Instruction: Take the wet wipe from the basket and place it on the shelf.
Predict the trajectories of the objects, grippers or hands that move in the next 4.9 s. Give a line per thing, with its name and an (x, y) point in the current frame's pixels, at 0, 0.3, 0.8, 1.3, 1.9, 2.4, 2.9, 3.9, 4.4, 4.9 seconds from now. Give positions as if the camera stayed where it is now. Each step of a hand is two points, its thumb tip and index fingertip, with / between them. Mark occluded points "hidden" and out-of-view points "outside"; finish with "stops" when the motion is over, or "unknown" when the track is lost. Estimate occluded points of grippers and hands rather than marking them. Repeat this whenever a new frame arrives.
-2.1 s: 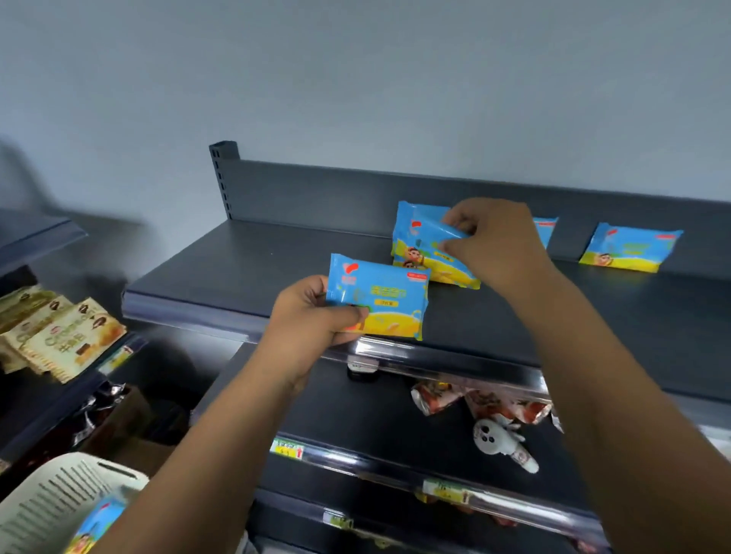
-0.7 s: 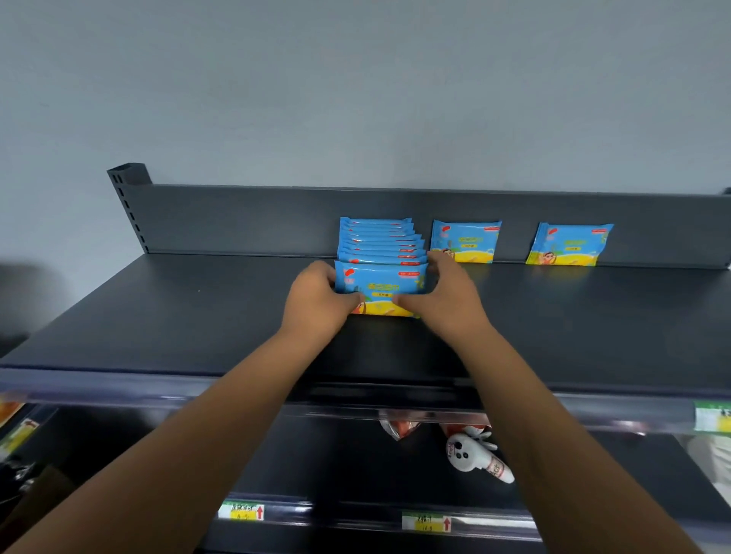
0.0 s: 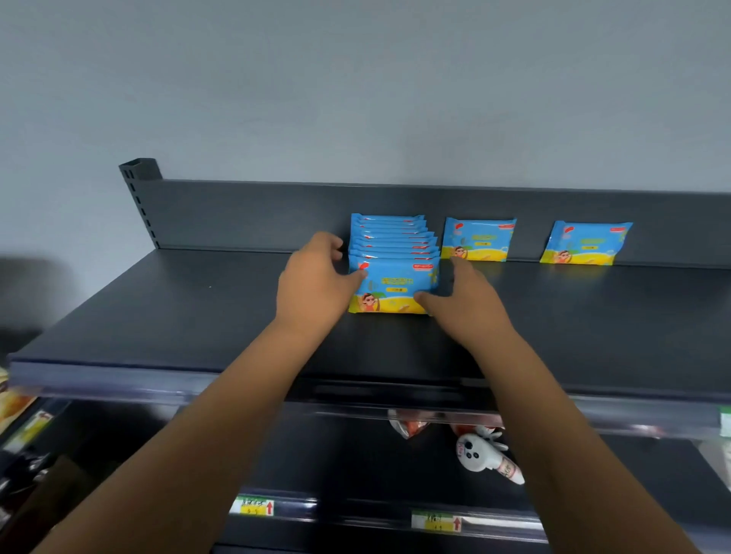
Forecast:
blue and yellow wet wipe pack: hidden hidden hidden hidden outside outside outside outside (262, 295) (490, 283)
blue and yellow wet wipe pack: hidden hidden hidden outside outside outside outside outside (378, 254) (539, 228)
left hand: (363, 273)/(340, 248) (325, 267)/(301, 252) (128, 406)/(106, 380) outside outside outside outside outside (241, 327)/(246, 322) (479, 302)/(472, 288)
right hand: (420, 292)/(448, 257) (394, 255)/(405, 230) (121, 388)/(122, 349) outside outside outside outside (44, 385)/outside (401, 260)/(386, 228) (555, 227)/(545, 208)

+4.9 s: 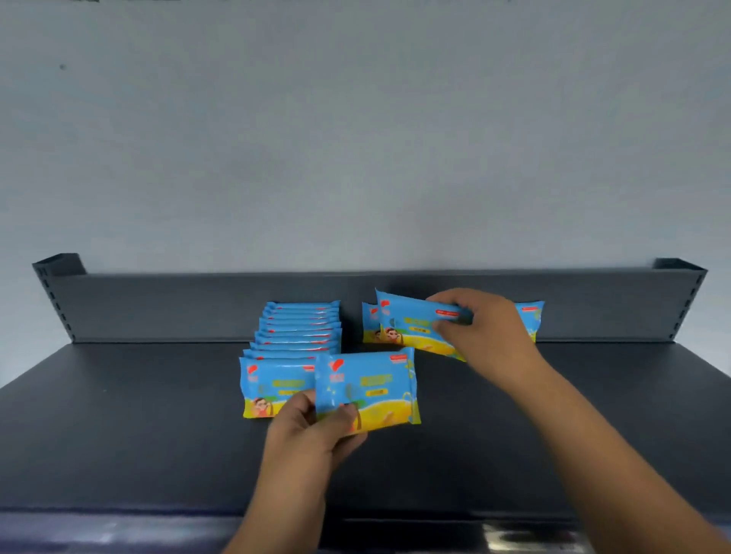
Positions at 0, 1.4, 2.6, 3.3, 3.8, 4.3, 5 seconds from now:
blue and yellow wet wipe pack: (368, 391) (407, 355) (407, 337) (399, 328) (410, 330) stops
blue and yellow wet wipe pack: (421, 326) (401, 327) (402, 312) stops
left hand: (351, 415)/(348, 397) (395, 357)/(379, 351) (380, 334)/(382, 327) (409, 338)/(378, 316) (402, 325)/(380, 316) (408, 325)/(380, 315) (387, 318)/(381, 317)
right hand: (440, 323)/(427, 305) (412, 360)/(410, 327) (421, 344)/(428, 329) (415, 324)/(421, 293) (419, 318)/(427, 319) (423, 317)/(429, 321) (426, 324)/(436, 317)

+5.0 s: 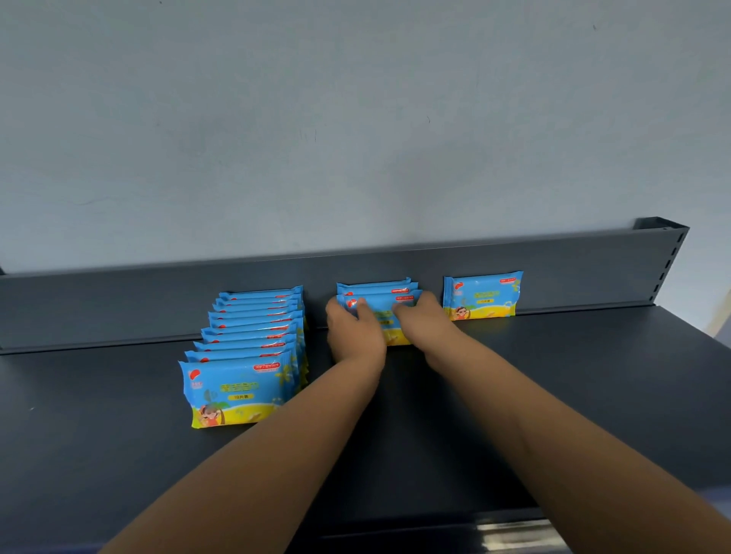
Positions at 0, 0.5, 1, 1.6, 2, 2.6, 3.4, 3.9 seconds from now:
left hand: (355, 301)/(349, 301) (376, 317)/(347, 313) (373, 324)/(349, 298) (398, 302)/(370, 274) (343, 339)/(306, 303) outside unknown
right hand: (399, 304)/(409, 296) (405, 316)/(419, 311) (404, 323)/(419, 296) (409, 289)/(434, 266) (366, 335)/(378, 285) outside unknown

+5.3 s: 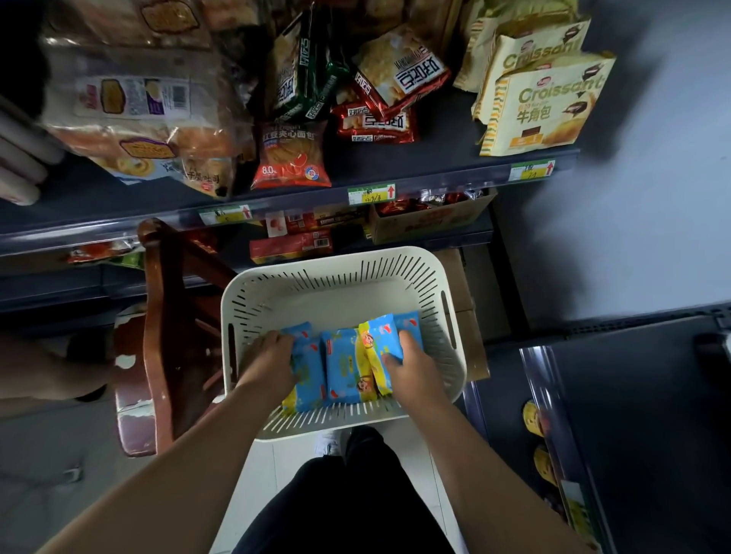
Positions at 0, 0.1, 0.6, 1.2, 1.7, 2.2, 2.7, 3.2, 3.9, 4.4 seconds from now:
blue and yellow wet wipe pack: (298, 360) (294, 351) (279, 320) (462, 387) hidden hidden hidden hidden hidden hidden
blue and yellow wet wipe pack: (383, 351) (384, 350) (393, 311) (658, 429) hidden hidden hidden hidden hidden hidden
left hand: (294, 378)/(290, 346) (292, 372)/(288, 352) (264, 325)/(258, 315) (397, 376)/(397, 404) unknown
right hand: (385, 354)/(394, 350) (381, 357)/(388, 348) (390, 331)/(408, 316) (730, 534)/outside unknown

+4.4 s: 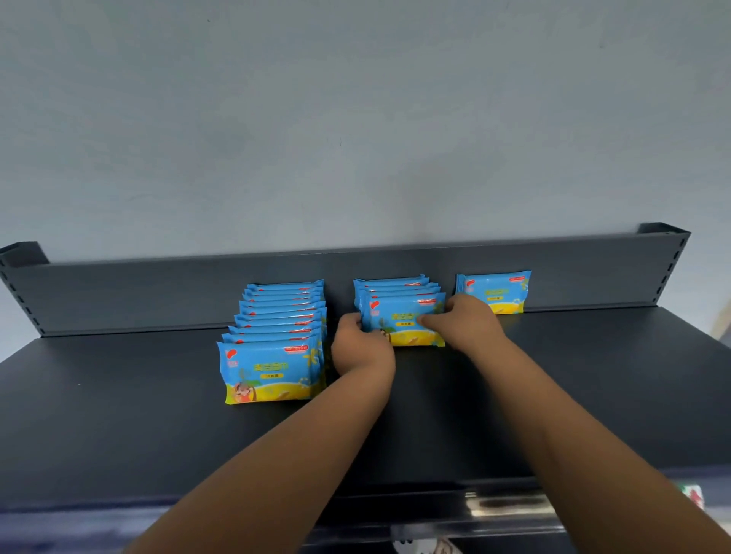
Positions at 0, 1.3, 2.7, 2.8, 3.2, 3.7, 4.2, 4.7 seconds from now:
left hand: (369, 329)/(358, 314) outside outside outside outside outside unknown
right hand: (420, 318)/(444, 322) outside/(11, 474) outside outside outside outside outside outside

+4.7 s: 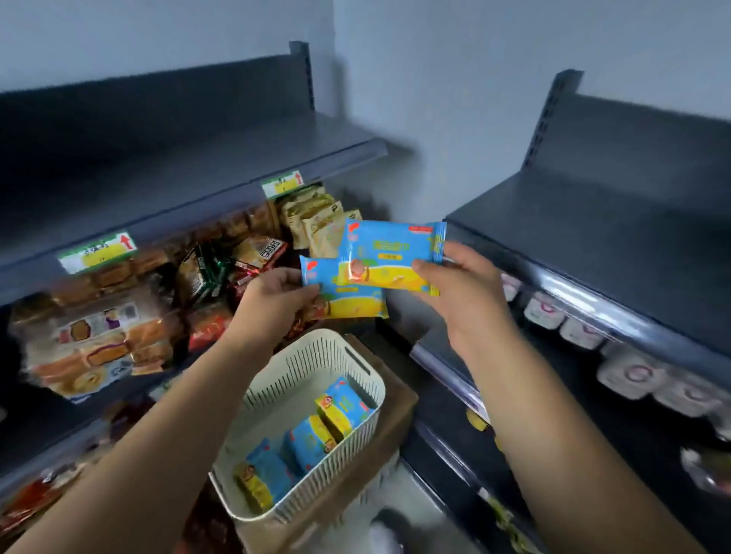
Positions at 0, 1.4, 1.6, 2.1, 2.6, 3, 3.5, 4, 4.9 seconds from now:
blue and yellow wet wipe pack: (344, 291) outside outside outside outside hidden hidden hidden hidden
blue and yellow wet wipe pack: (392, 256) outside outside outside outside outside outside hidden hidden
left hand: (318, 289)/(318, 287) outside outside outside outside outside outside (436, 351)/(397, 311) (293, 416)/(277, 412)
right hand: (412, 268)/(420, 248) outside outside outside outside outside outside (467, 335)/(457, 289) (338, 394)/(346, 377)

